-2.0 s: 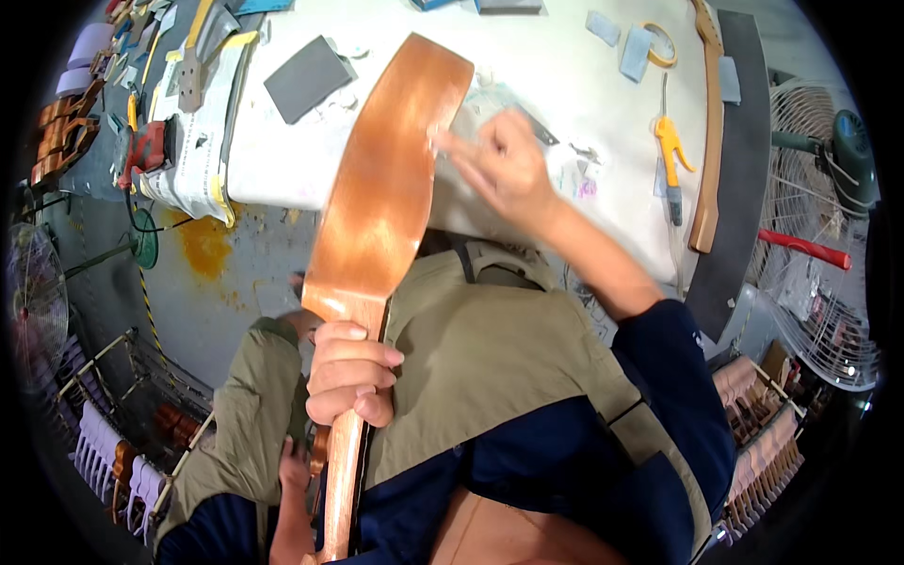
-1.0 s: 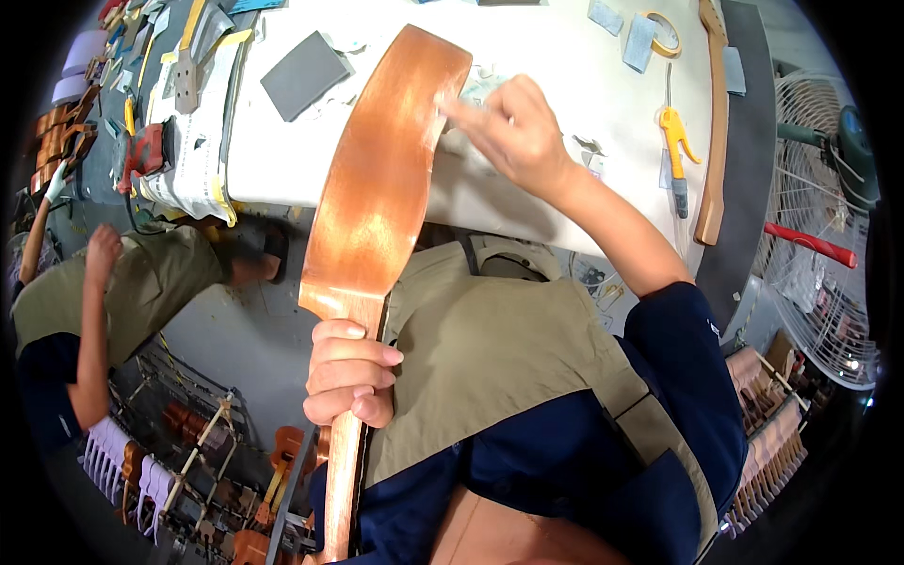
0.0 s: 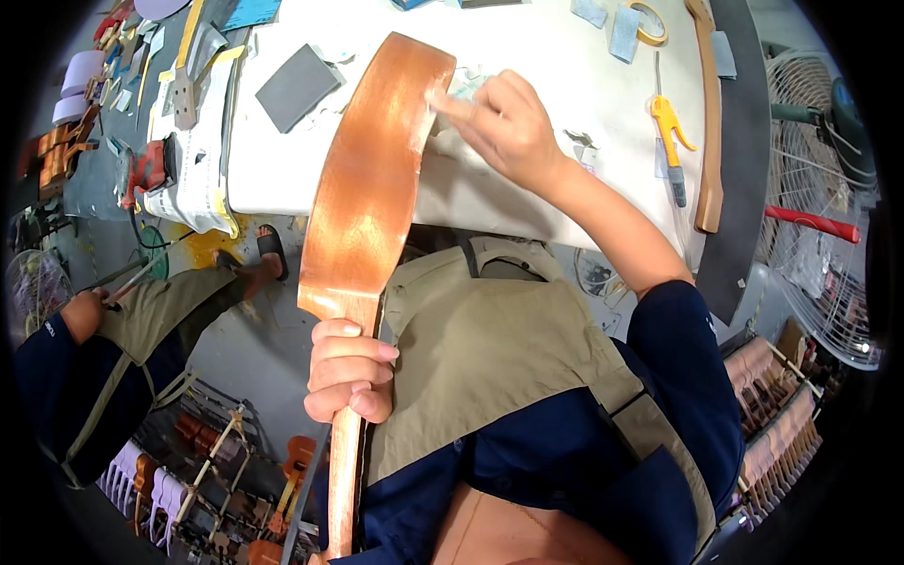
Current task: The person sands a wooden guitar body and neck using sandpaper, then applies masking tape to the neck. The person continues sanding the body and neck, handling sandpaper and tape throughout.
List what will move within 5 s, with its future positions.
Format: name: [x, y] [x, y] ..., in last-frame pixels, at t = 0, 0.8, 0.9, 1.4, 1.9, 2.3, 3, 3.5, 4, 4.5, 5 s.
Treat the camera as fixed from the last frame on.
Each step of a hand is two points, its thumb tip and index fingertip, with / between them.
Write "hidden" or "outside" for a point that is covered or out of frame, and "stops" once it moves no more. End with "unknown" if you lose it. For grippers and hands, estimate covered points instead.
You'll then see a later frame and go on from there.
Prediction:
wooden ukulele: [357, 237] [358, 239] [355, 245] [353, 241] [353, 242] [345, 238] [297, 215] [296, 210] [299, 217] [278, 233] [292, 279]
long light-blue sandpaper strip: [624, 34] [624, 34] [624, 34] [624, 34] [624, 34] [624, 34] [627, 35] [393, 27] [311, 81] [281, 43] [304, 89]
tiny folded sandpaper scrap: [431, 96] [426, 107] [416, 141] [414, 127] [422, 127] [558, 58] stops
left hand: [359, 399]/[356, 387] [355, 399]/[352, 388] [356, 404]/[352, 393] [351, 399]/[348, 386] [352, 397]/[347, 385] [344, 403]/[340, 385] [258, 360]/[271, 354] [246, 369]/[264, 367] [268, 379]/[279, 368] [227, 361]/[230, 353] [271, 312]/[272, 296]
right hand: [456, 125]/[432, 107] [455, 129]/[422, 108] [454, 152]/[416, 136] [447, 140]/[418, 125] [449, 136]/[424, 119] [335, 161]/[294, 117] [610, 49]/[622, 40] [418, 85]/[404, 43] [353, 198]/[305, 132] [325, 143]/[301, 78] [290, 272]/[244, 228]

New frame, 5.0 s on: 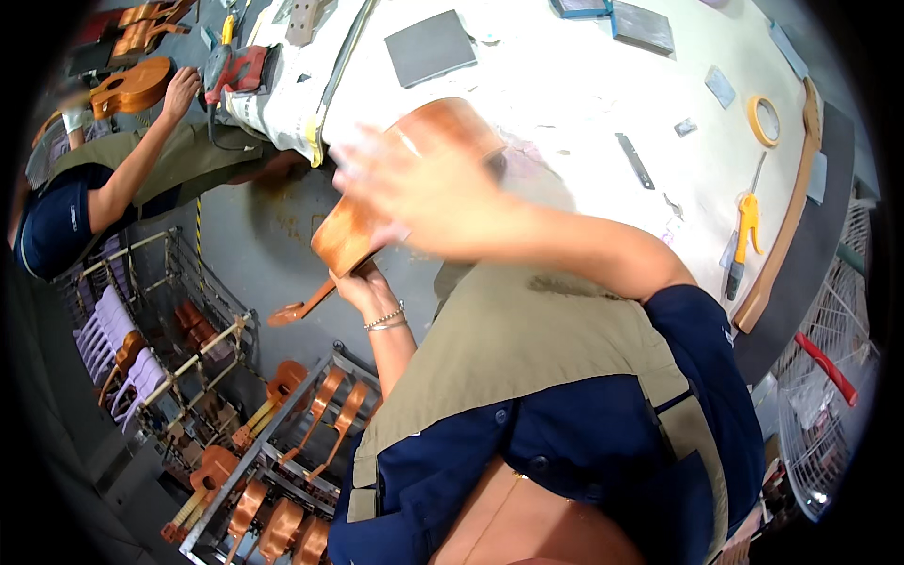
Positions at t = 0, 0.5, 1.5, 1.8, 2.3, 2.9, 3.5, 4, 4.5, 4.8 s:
wooden ukulele: [360, 226] [380, 200] [349, 201] [398, 172] [390, 150] [411, 168] [371, 175] [347, 214] [384, 228] [388, 235]
long light-blue sandpaper strip: [477, 81] [470, 109] [497, 86] [441, 80] [448, 160] [504, 96] [459, 94] [439, 73] [507, 97] [355, 257]
left hand: [330, 252]/[335, 236] [339, 250]/[346, 237] [232, 235]/[233, 230] [249, 232]/[263, 166] [288, 117]/[288, 82] [260, 198]/[277, 143] [229, 247]/[253, 196] [234, 285]/[252, 269] [298, 284]/[299, 265] [324, 289]/[315, 271]
right hand: [380, 233]/[348, 175] [491, 142]/[462, 110] [517, 142]/[502, 70] [511, 154]/[465, 72] [435, 239]/[417, 98] [528, 157]/[505, 75] [458, 172]/[455, 82] [457, 151]/[449, 73] [497, 139]/[504, 83] [401, 253]/[356, 209]

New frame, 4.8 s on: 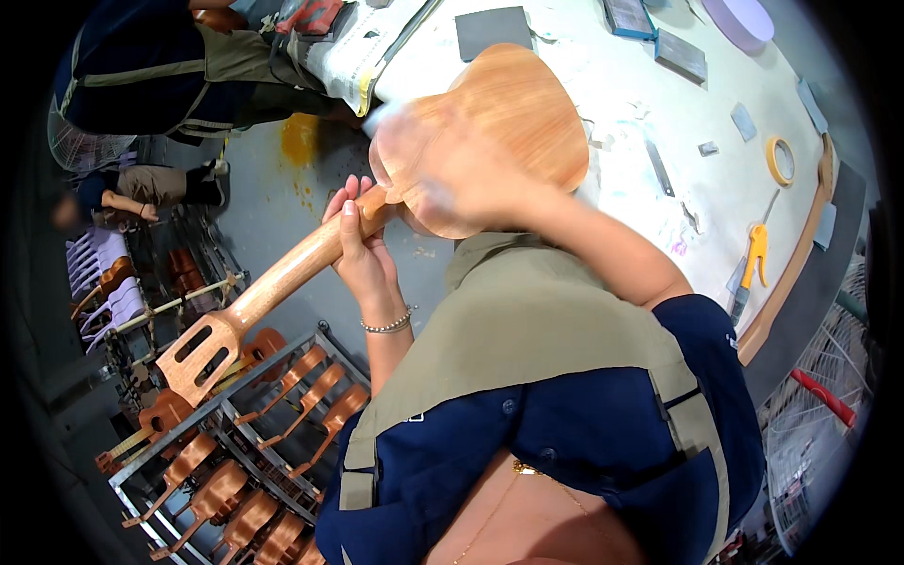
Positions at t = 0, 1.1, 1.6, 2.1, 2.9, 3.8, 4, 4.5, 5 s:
wooden ukulele: [424, 169] [434, 150] [448, 143] [450, 138] [616, 109] [693, 224] [694, 227] stops
long light-blue sandpaper strip: [403, 148] hidden [455, 101] [393, 154] [681, 278] [709, 240] [715, 226] [704, 234] [708, 244]
left hand: [347, 202]/[341, 188] [351, 181]/[345, 174] [352, 177]/[347, 170] [345, 179]/[345, 176] [622, 62]/[615, 35] [671, 241]/[704, 188] [674, 243]/[704, 193] stops
right hand: [433, 188]/[406, 128] [506, 113]/[504, 74] [449, 184]/[437, 124] [416, 250]/[400, 169] [704, 294]/[690, 265] [684, 258]/[712, 219] [679, 247]/[711, 202] [679, 273]/[710, 230] [676, 283]/[711, 238]

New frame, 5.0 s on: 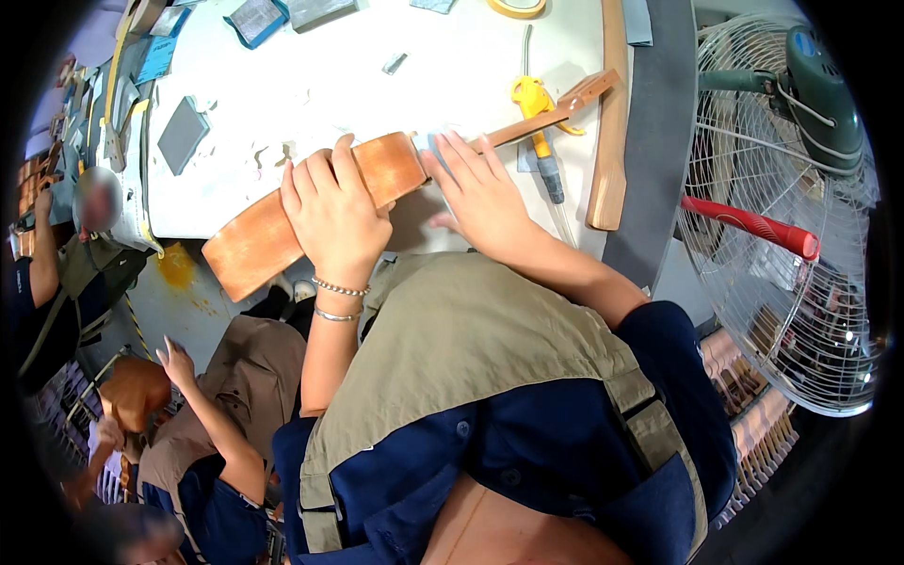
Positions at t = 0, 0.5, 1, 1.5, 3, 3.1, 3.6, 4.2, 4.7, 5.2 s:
wooden ukulele: [381, 169] [381, 175] [375, 162] [374, 164] [377, 178] [374, 178] [373, 187] [383, 150] [378, 145] [393, 158]
long light-blue sandpaper strip: [438, 153] [529, 119] [527, 122] [606, 63] [419, 113] [452, 83] [502, 50] [433, 130] [430, 101] [537, 52]
left hand: [376, 198]/[348, 138] [374, 203]/[344, 141] [370, 193]/[341, 129] [367, 198]/[339, 133] [401, 214]/[383, 175] [395, 205]/[372, 169] [365, 168]/[335, 141] [401, 172]/[357, 118] [388, 157]/[347, 103] [411, 182]/[371, 130]
right hand: [433, 215]/[430, 148] [500, 145]/[510, 107] [490, 161]/[504, 110] [574, 91]/[586, 58] [430, 160]/[423, 113] [464, 127]/[458, 79] [494, 85]/[499, 48] [432, 174]/[415, 129] [432, 140]/[423, 96] [512, 76]/[517, 38]

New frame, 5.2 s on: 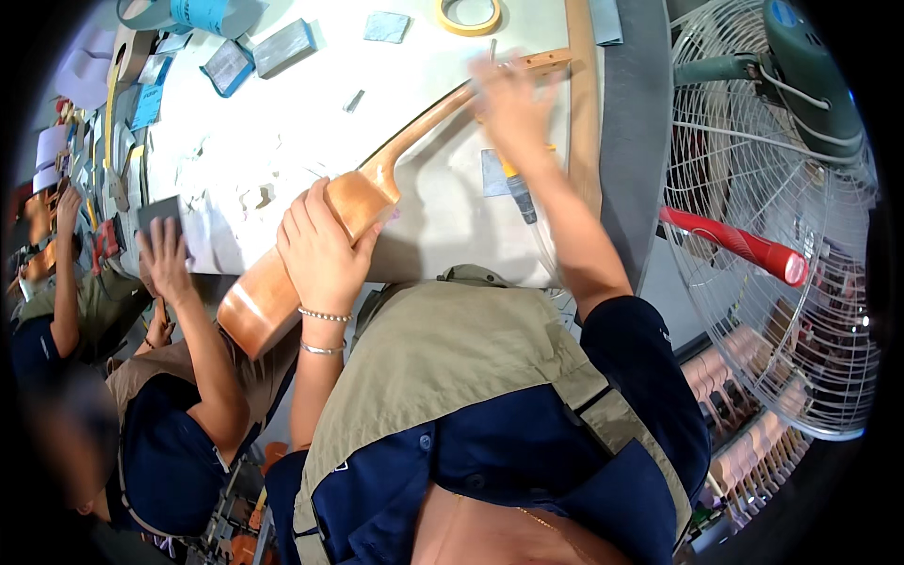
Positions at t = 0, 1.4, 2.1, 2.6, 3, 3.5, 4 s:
wooden ukulele: [350, 205] [346, 202] [328, 271] [352, 324] [348, 318] stops
long light-blue sandpaper strip: [483, 78] [634, 72] [457, 57] [445, 84] stops
square gray-blue sandpaper piece: [386, 27] [386, 27] [386, 27] [383, 40] [357, 182] [356, 194] [358, 193]
left hand: [371, 225]/[326, 181] [379, 191]/[367, 163] [336, 253]/[313, 226] [358, 290]/[341, 263] [354, 283]/[336, 256] stops
right hand: [474, 101]/[473, 62] [616, 101]/[618, 53] [407, 104]/[425, 51] [380, 48]/[392, 31] [376, 184]/[355, 165] [375, 206]/[354, 178] [376, 209]/[360, 178]

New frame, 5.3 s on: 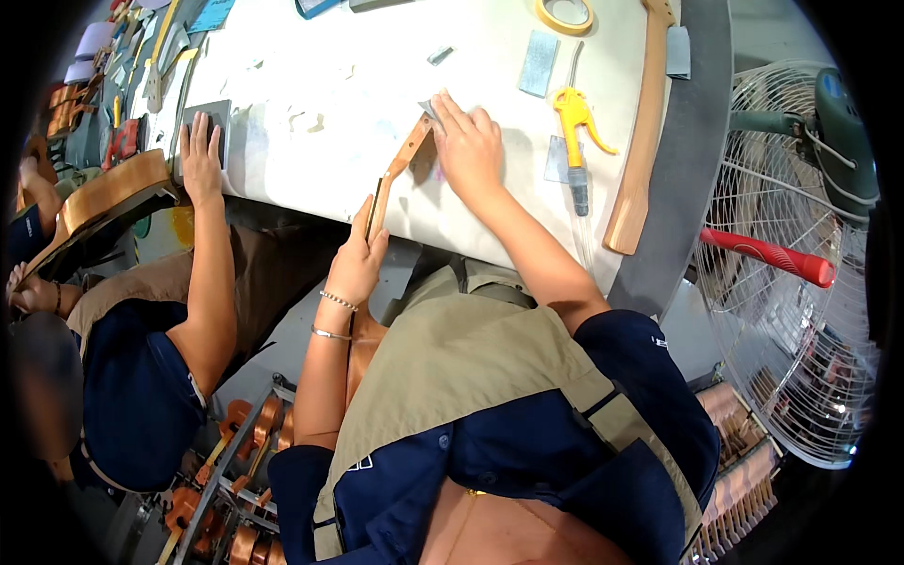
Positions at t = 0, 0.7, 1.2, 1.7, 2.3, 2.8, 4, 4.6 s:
wooden ukulele: [370, 261] [369, 264] [367, 265] [370, 264] [370, 263] [367, 262] [360, 254] [334, 254]
square gray-blue sandpaper piece: [431, 112] [417, 140] [451, 105] [426, 125] [430, 134] [430, 122] [411, 147] [480, 38]
left hand: [386, 239]/[371, 206] [385, 235]/[370, 202] [383, 235]/[369, 202] [385, 236]/[369, 205] [384, 235]/[367, 204] [383, 233]/[367, 202] [379, 230]/[367, 201] [350, 246]/[340, 218]
right hand: [440, 134]/[436, 100] [421, 162]/[422, 129] [450, 114]/[453, 91] [434, 153]/[430, 122] [438, 149]/[435, 118] [434, 143]/[433, 111] [414, 171]/[405, 145] [521, 81]/[551, 51]

